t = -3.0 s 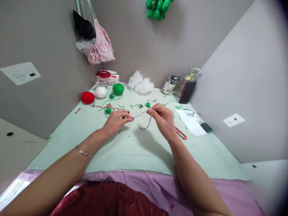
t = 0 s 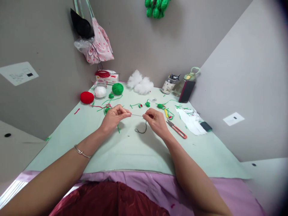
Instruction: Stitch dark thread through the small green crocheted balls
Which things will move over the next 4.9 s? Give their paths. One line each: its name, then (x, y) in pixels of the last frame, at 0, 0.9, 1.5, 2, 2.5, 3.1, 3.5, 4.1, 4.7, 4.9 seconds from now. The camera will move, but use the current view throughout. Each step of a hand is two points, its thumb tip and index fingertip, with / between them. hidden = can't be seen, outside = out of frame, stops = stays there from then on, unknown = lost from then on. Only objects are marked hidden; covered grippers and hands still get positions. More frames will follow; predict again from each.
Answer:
small green crocheted ball with yarn tail: (160, 106) (160, 106) (136, 116) (130, 111) (128, 110) (129, 111) (132, 114) (132, 114) (132, 116) (133, 117)
needle with dark thread: (146, 125) (151, 113) (133, 139) stops
left hand: (131, 114)/(125, 116) (132, 115)/(132, 114) (134, 111)/(135, 118) (130, 109)/(130, 105) (128, 108)/(128, 107) (130, 110)/(128, 107) (135, 116)/(131, 112) (132, 111)/(131, 108) (135, 118)/(130, 109) (138, 120)/(131, 111)
right hand: (145, 116)/(146, 119) (160, 102)/(160, 105) (137, 120)/(133, 113) (143, 113)/(140, 105) (140, 120)/(140, 125) (140, 120)/(138, 124) (135, 120)/(137, 123) (136, 119)/(138, 121) stops

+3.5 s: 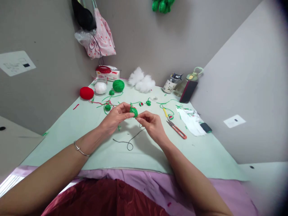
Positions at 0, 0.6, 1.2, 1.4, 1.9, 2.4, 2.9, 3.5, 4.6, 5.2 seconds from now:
small green crocheted ball with yarn tail: (134, 112) (134, 112) (134, 114) (135, 115) (133, 121) (134, 123) (135, 117) stops
left hand: (136, 114)/(132, 110) (133, 109)/(132, 105) (136, 116)/(131, 107) (139, 119)/(132, 108) (134, 125)/(132, 116) (134, 126)/(133, 117) (137, 118)/(131, 112) (137, 118)/(133, 112) (141, 121)/(133, 111) (139, 123)/(134, 113)
right hand: (136, 119)/(138, 121) (138, 118)/(139, 120) (137, 120)/(137, 119) (137, 119)/(140, 119) (136, 124)/(134, 125) (136, 125)/(135, 125) (136, 122)/(137, 124) (137, 124)/(140, 126) (138, 123)/(141, 125) (138, 121)/(137, 119)

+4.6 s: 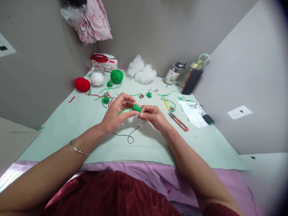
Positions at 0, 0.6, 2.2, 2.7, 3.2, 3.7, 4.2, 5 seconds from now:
small green crocheted ball with yarn tail: (137, 109) (137, 111) (133, 115) (123, 97) (130, 102) (139, 109) (138, 108) (140, 119)
needle with dark thread: (132, 132) (132, 132) (141, 124) (146, 118) (150, 112) (156, 95) (155, 96) (157, 99)
left hand: (142, 113)/(133, 103) (140, 116)/(134, 105) (136, 119)/(134, 113) (126, 101)/(125, 95) (133, 106)/(136, 98) (140, 112)/(143, 107) (138, 113)/(141, 106) (141, 124)/(139, 117)
right hand: (139, 116)/(142, 117) (139, 113)/(138, 111) (149, 96)/(150, 98) unknown

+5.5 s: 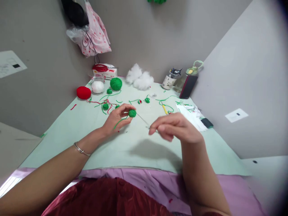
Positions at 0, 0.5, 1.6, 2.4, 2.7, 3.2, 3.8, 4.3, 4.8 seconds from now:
small green crocheted ball with yarn tail: (132, 113) (129, 107) (131, 108) (132, 111) (132, 113) (131, 115) (132, 111) (131, 109) (131, 109)
needle with dark thread: (144, 121) (144, 122) (134, 123) (140, 127) (136, 123) (142, 125) (153, 130) (139, 123) (138, 123)
left hand: (133, 119)/(134, 111) (132, 112)/(128, 105) (132, 111)/(128, 108) (134, 115)/(132, 110) (134, 117)/(134, 112) (130, 118)/(133, 115) (134, 113)/(134, 109) (133, 112)/(133, 106) (133, 113)/(130, 106)
right hand: (158, 123)/(150, 129) (155, 106)/(149, 109) (135, 116)/(138, 119) (135, 114)/(140, 115) (136, 114)/(135, 117) unknown

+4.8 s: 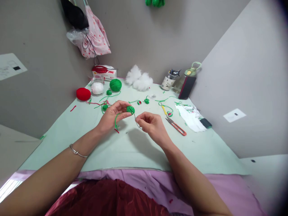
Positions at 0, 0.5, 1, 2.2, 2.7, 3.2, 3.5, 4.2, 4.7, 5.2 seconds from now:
small green crocheted ball with yarn tail: (130, 110) (130, 110) (132, 112) (135, 118) stops
needle with dark thread: (138, 124) (136, 120) (137, 119) (147, 127) (155, 121) (165, 115) (143, 128) stops
left hand: (132, 114)/(130, 107) (133, 114)/(128, 108) (135, 117)/(131, 110) (137, 123)/(134, 115) (135, 125)/(134, 118) (135, 123)/(135, 116) (135, 121)/(135, 114) (135, 122)/(134, 115) stops
right hand: (136, 120)/(137, 123) (134, 118)/(135, 121) (135, 117)/(136, 121) (149, 98)/(151, 103) unknown

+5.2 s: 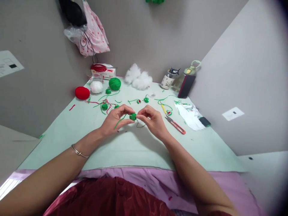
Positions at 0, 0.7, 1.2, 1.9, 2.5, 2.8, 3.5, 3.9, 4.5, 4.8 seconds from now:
small green crocheted ball with yarn tail: (133, 116) (132, 115) (127, 113) (130, 110) (132, 114) (129, 109) (127, 104) (127, 105) (128, 107) (128, 107)
needle with dark thread: (140, 126) (138, 125) (140, 125) (143, 125) (141, 115) (140, 118) (137, 125) stops
left hand: (136, 122)/(133, 114) (135, 119)/(135, 113) (129, 116)/(130, 112) (132, 112)/(133, 106) (133, 118)/(134, 111) (132, 115)/(130, 106) (128, 108)/(127, 101) (129, 109)/(125, 103) (132, 110)/(126, 108) (131, 110)/(126, 108)

